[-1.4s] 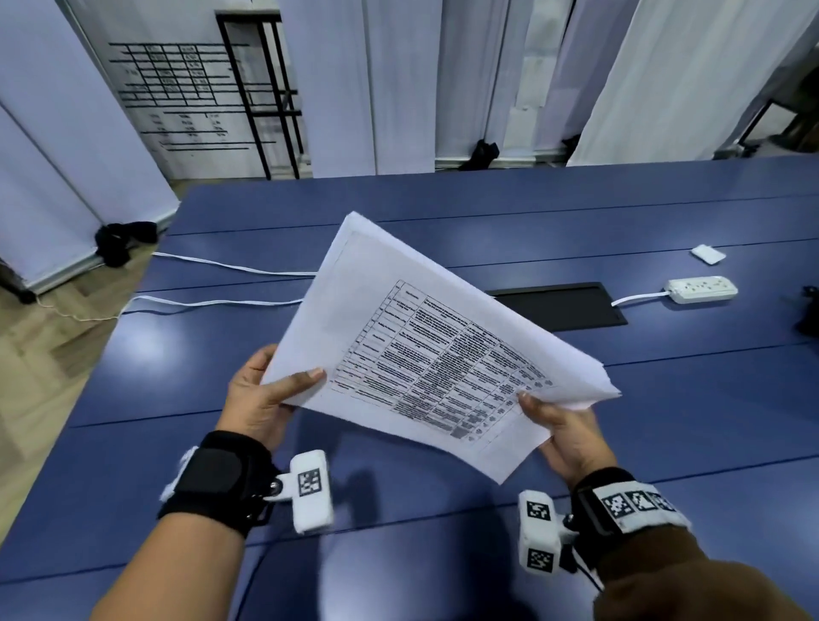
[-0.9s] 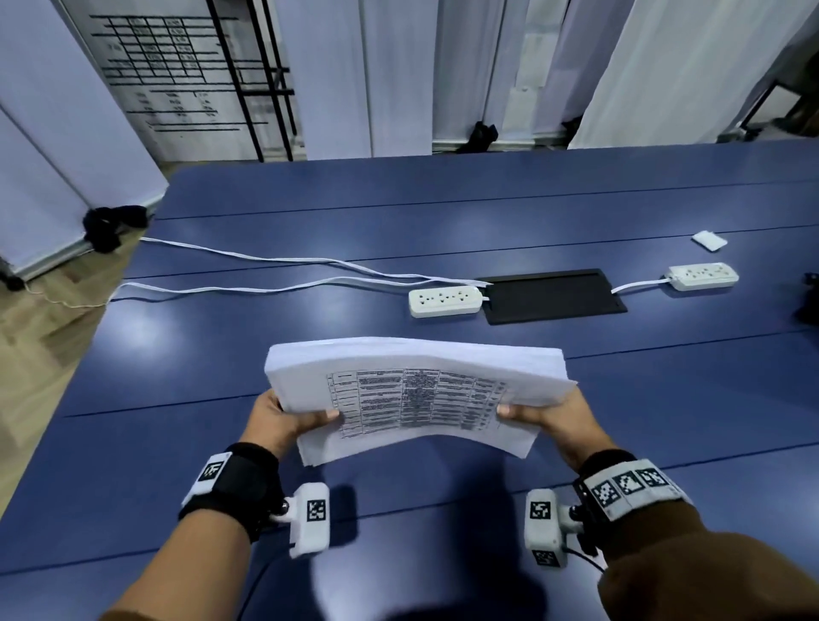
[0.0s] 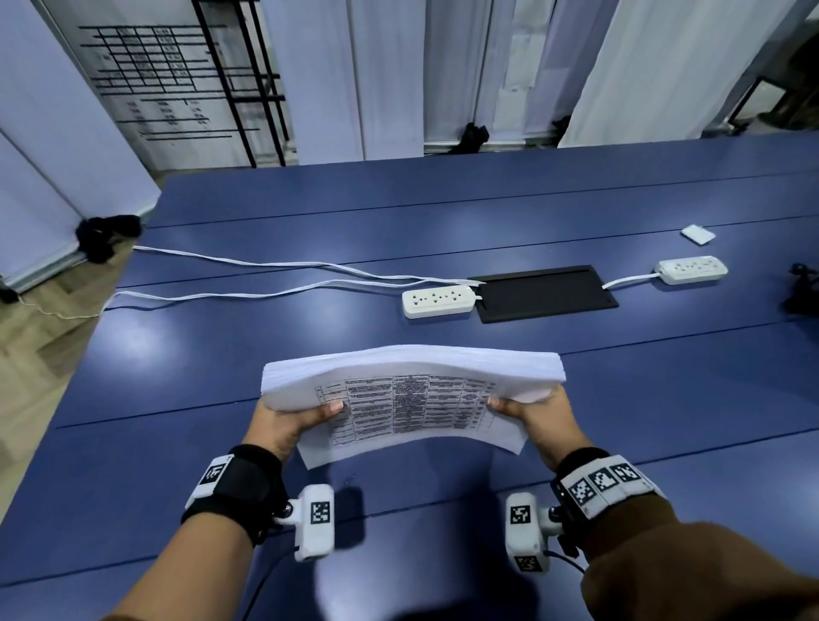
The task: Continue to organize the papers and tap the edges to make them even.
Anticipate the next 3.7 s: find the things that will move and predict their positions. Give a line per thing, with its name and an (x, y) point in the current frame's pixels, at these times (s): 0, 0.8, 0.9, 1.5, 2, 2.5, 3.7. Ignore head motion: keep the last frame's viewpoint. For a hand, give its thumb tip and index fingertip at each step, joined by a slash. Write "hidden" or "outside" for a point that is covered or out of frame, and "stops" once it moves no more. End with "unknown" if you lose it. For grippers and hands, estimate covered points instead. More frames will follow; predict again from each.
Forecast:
stack of printed white papers: (412, 399) (427, 363) (420, 357) (421, 359) (418, 349) (420, 425) (429, 444)
left hand: (344, 415)/(331, 383) (399, 347)/(396, 331) (384, 341)/(373, 324) (360, 365)/(352, 337) (356, 382)/(353, 371) (374, 442)/(364, 441) (360, 464)/(352, 464)
right hand: (488, 407)/(495, 380) (470, 341)/(477, 313) (490, 337)/(510, 322) (461, 362)/(474, 331) (449, 386)/(455, 370) (454, 439)/(472, 424) (491, 433)/(495, 432)

